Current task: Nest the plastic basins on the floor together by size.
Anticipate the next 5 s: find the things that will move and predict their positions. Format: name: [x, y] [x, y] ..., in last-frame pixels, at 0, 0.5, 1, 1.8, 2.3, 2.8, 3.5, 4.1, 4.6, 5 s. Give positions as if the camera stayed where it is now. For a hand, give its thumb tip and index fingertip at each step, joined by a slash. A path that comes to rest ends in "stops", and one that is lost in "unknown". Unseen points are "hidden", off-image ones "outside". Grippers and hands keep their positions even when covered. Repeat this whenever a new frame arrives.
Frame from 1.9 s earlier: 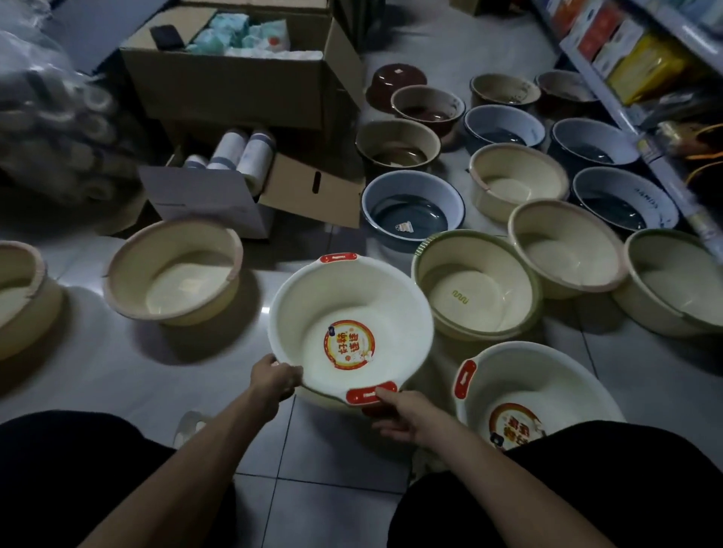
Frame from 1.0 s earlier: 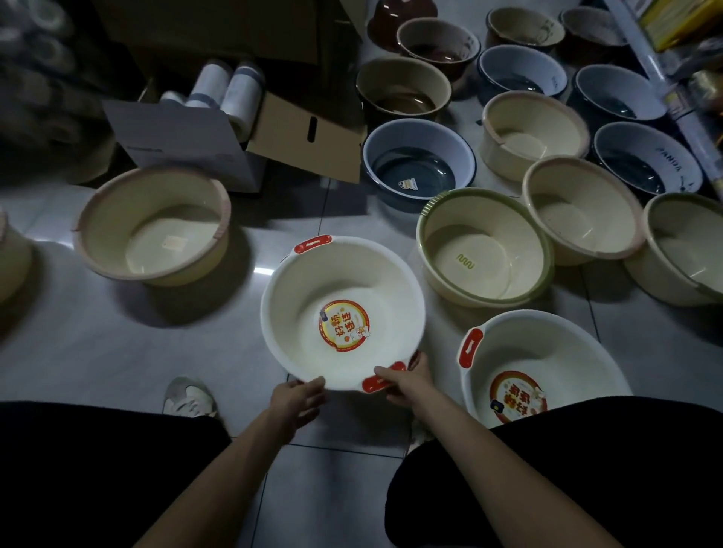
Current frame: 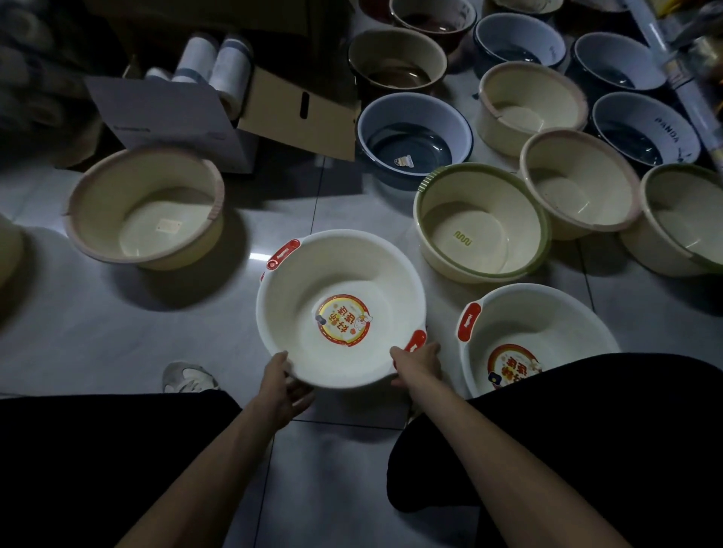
white basin with red handles: [534, 337] [534, 337] [534, 337] [534, 337] [520, 363] [508, 349] [537, 332] [433, 236] [344, 235] [333, 263]
left hand: [293, 354]/[297, 364] [303, 377]/[298, 377] [316, 372]/[313, 380] [438, 379]/[447, 376] [470, 392]/[474, 395] [491, 401]/[484, 400] [523, 398]/[515, 388] [364, 354]/[353, 339] [263, 325]/[251, 316] [260, 335]/[249, 314]
right hand: [392, 352]/[421, 345] [400, 345]/[406, 345] [388, 354]/[392, 342] [490, 410]/[504, 374] [541, 436]/[559, 453] [547, 424]/[543, 436] [595, 457]/[595, 444] [478, 383]/[512, 352] [377, 345]/[398, 321] [355, 351]/[375, 330]

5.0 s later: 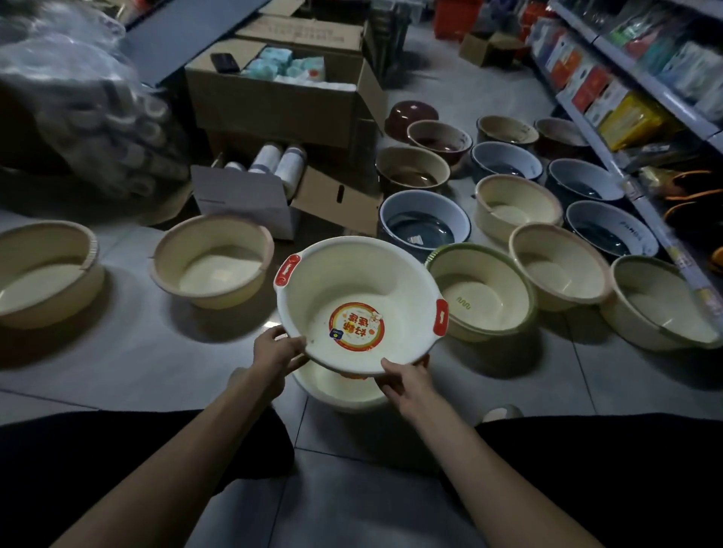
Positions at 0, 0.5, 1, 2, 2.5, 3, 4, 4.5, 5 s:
white basin with red handles: [359, 305] [356, 338] [354, 343] [345, 317] [357, 304] stops
white basin with red handles: [653, 528] [653, 528] [653, 528] [653, 528] [653, 528] [653, 528] outside outside outside
left hand: [307, 345]/[298, 332] [305, 367]/[294, 352] [295, 370]/[284, 366] [321, 367]/[320, 367] [351, 354]/[346, 363] [549, 257]/[557, 258] outside outside outside
right hand: [377, 366]/[393, 354] [364, 388]/[378, 383] [385, 396]/[388, 406] [366, 369]/[389, 357] [399, 347]/[408, 344] [579, 259]/[581, 248] outside outside outside

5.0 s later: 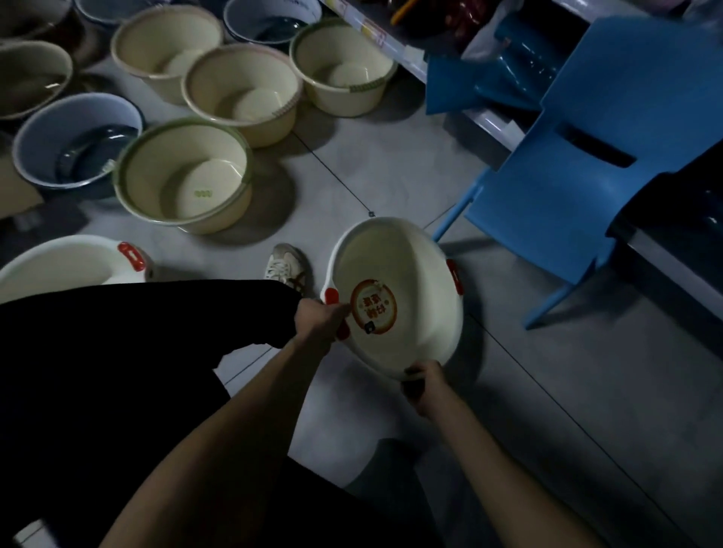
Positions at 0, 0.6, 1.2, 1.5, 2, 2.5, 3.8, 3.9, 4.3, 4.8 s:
white basin with red handles: [394, 297] [194, 97] outside outside [7, 351] outside [36, 319] [40, 318] [48, 320] [61, 359]
left hand: [348, 309]/[340, 316] [141, 151]/[126, 153] outside outside outside outside [47, 387]/[55, 396] [49, 386]/[60, 393] [60, 386]/[67, 396] [84, 420]/[90, 428]
right hand: [408, 370]/[404, 371] [280, 229]/[282, 222] outside [22, 185]/[41, 160] [137, 280]/[144, 265] [72, 278]/[80, 260] [109, 325]/[153, 312] [112, 330]/[151, 315] [137, 337]/[147, 322] [154, 358]/[160, 348]

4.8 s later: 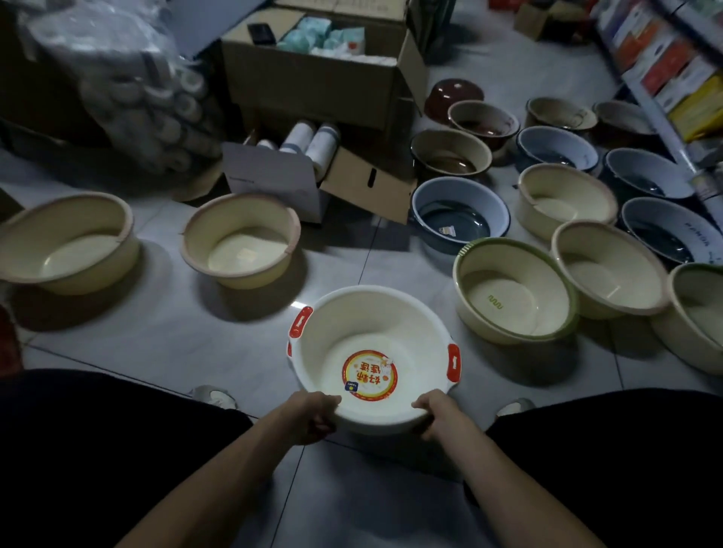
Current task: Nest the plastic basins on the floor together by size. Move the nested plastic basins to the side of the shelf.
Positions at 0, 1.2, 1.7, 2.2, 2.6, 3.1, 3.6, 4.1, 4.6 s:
white basin with red handles: [373, 356] [241, 365] [235, 378] [230, 311] stops
cream basin with green rim: [694, 316] [694, 316] [694, 316] [694, 316] [694, 316] [694, 316] [694, 316] [694, 316] outside
left hand: [343, 407]/[331, 408] [196, 440]/[188, 453] [197, 462]/[192, 466] [242, 416]/[244, 427] [350, 382]/[347, 386] [560, 327]/[551, 334] [569, 314]/[567, 319] [538, 339]/[540, 323] [545, 340]/[553, 328]
right hand: [410, 414]/[414, 406] [273, 401]/[280, 388] [279, 420]/[282, 405] [317, 390]/[328, 372] [424, 377]/[429, 359] [618, 378]/[616, 364] [660, 350]/[658, 345] [619, 371]/[619, 357] [660, 342]/[701, 316]

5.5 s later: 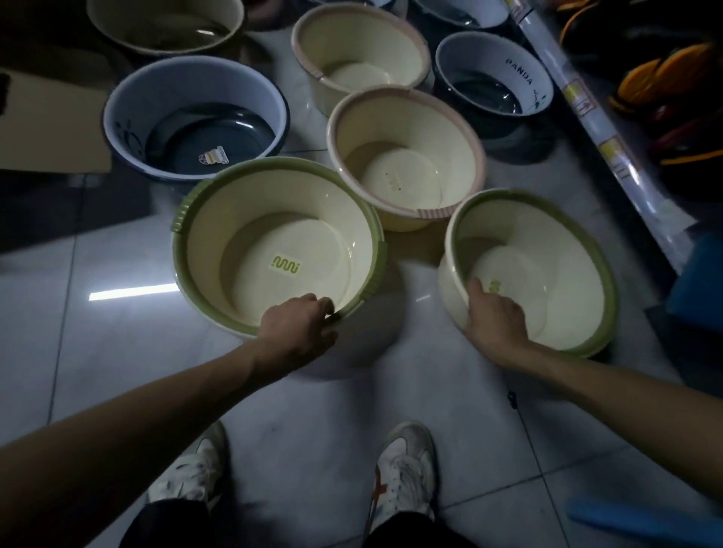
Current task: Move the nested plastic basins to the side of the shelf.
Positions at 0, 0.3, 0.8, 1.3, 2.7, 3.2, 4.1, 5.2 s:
cream basin with green rim: [279, 249] [273, 263] outside outside outside hidden hidden hidden
cream basin with green rim: [530, 273] [515, 307] [502, 336] [401, 359] [305, 289] [301, 329] [297, 350] [34, 451]
left hand: [337, 329]/[332, 308] [273, 383]/[285, 347] [203, 447]/[237, 402] unknown
right hand: [469, 316]/[474, 291] [484, 347]/[481, 324] [532, 461]/[505, 389] outside [449, 352]/[469, 291] [401, 385]/[425, 349] [345, 423]/[379, 413] outside/[173, 521]

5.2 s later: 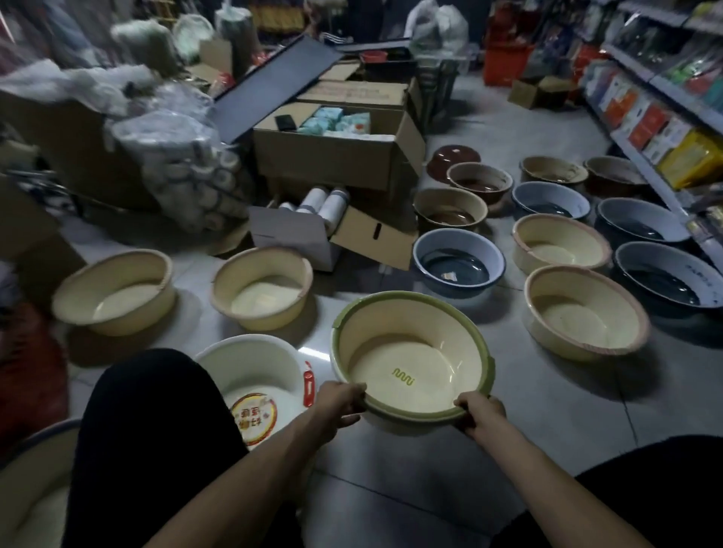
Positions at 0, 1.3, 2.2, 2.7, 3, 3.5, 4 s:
cream basin with green rim: [411, 357] [381, 411] [400, 419] [400, 419] hidden hidden hidden
cream basin with pink rim: [262, 287] [262, 287] [262, 287] [262, 287] [271, 288] [279, 288] [279, 295]
cream basin with pink rim: [114, 290] [114, 290] [114, 290] [114, 290] [114, 290] [123, 285] [135, 298]
left hand: [363, 387]/[361, 393] [326, 445]/[324, 434] [273, 345]/[277, 337] [229, 315]/[231, 316] [183, 314]/[176, 302] [168, 321]/[149, 296] [158, 324]/[157, 317]
right hand: [456, 410]/[463, 400] [394, 433]/[407, 430] [359, 345]/[363, 326] [279, 311]/[286, 302] [262, 306]/[275, 303] [265, 316]/[265, 316] [276, 320]/[274, 316]

